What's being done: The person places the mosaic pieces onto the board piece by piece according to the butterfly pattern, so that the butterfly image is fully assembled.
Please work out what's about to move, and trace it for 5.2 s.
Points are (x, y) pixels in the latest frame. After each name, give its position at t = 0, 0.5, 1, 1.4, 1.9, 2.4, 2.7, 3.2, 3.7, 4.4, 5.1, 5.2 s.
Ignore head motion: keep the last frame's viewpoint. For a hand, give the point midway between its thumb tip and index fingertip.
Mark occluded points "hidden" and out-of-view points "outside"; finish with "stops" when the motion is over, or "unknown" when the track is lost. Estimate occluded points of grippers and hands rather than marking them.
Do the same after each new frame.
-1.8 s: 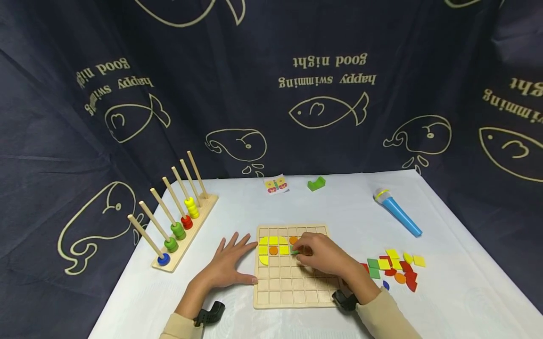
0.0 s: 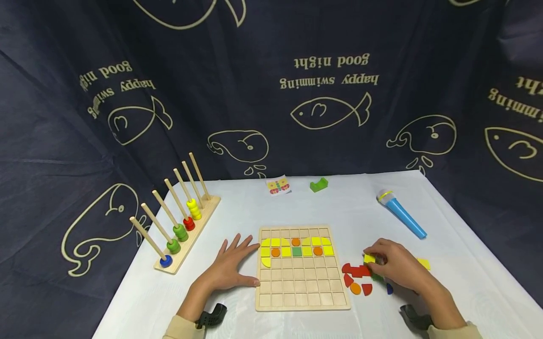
yellow square tile: (369, 259) (333, 257) (307, 257) (291, 258) (277, 262) stops
yellow square tile: (396, 256) (396, 256) (396, 256) (396, 256) (396, 256) (396, 256) (396, 256) (396, 256) (396, 256) (393, 252) (378, 246) (371, 247)
right hand: (366, 262) (332, 260) (305, 260) (291, 261) (276, 265) (281, 267) (299, 262) (362, 254) (398, 259) (395, 257) (378, 250) (371, 250)

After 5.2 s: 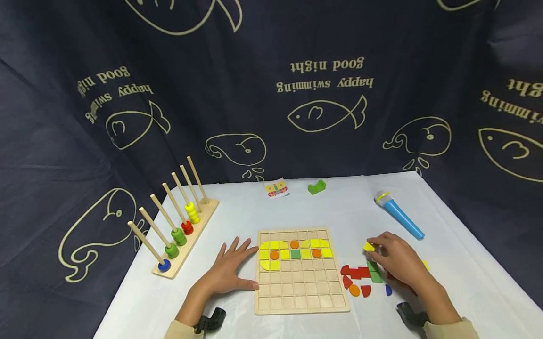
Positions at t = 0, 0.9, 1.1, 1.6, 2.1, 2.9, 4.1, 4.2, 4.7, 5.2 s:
yellow square tile: (369, 248) (317, 258) (307, 261) (289, 263) stops
green square tile: (372, 266) (372, 266) (372, 266) (372, 266) (372, 266) hidden (372, 264) (372, 264) (367, 261) (346, 260)
right hand: (369, 251) (315, 262) (306, 265) (290, 268) (286, 269) (330, 261) (369, 267) (370, 267) (365, 266) (344, 264)

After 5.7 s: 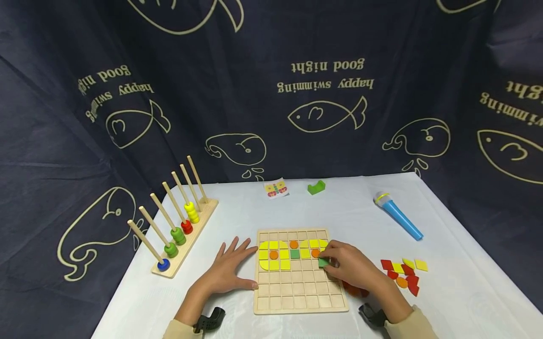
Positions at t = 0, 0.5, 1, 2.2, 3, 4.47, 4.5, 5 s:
green square tile: (323, 263) (304, 265) (296, 264) stops
yellow square tile: (398, 267) (398, 267) (398, 267) hidden (398, 268) (395, 264) (394, 264) (368, 259)
right hand: (322, 266) (303, 268) (296, 267) (360, 261) (389, 269) (392, 267) (392, 267) (365, 262)

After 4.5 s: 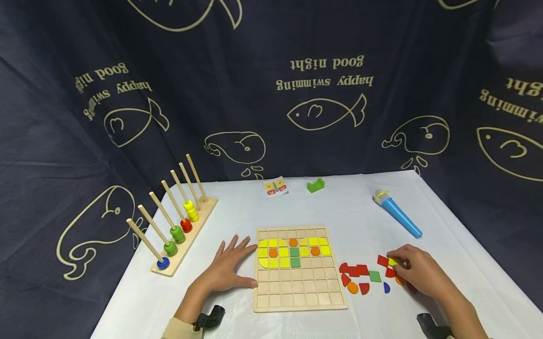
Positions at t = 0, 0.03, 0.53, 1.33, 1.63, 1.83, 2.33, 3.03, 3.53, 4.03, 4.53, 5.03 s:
yellow square tile: (394, 262) (393, 262) (367, 257) (325, 256) (315, 260) (311, 262) (309, 263) stops
right hand: (391, 265) (391, 264) (364, 259) (323, 261) (313, 263) (310, 265) (308, 264) (310, 266) (344, 253) (395, 255) (415, 268) (412, 267)

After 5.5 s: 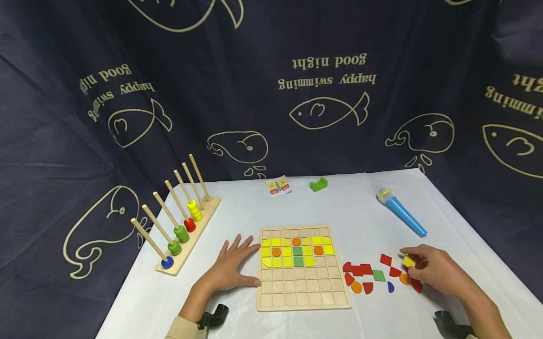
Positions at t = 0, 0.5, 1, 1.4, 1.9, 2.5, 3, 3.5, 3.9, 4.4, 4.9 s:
yellow square tile: (409, 262) (379, 257) (348, 258) (333, 260) (322, 261) stops
right hand: (405, 265) (376, 261) (348, 260) (332, 264) (323, 265) (332, 258) (382, 251) (409, 260) (414, 261) (411, 263) (400, 260)

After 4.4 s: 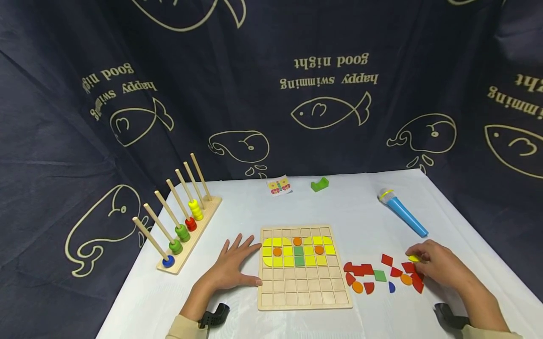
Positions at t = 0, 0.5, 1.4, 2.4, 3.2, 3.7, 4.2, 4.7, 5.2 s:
yellow quarter-circle tile: (414, 258) (405, 256) (353, 257) (331, 261) stops
red quarter-circle tile: (348, 266) (348, 266) (348, 266) hidden (348, 267) (343, 263) (308, 267) (280, 266) (267, 275)
right hand: (413, 263) (402, 260) (352, 262) (331, 263) (349, 272) (343, 268) (308, 270) (279, 270) (264, 278)

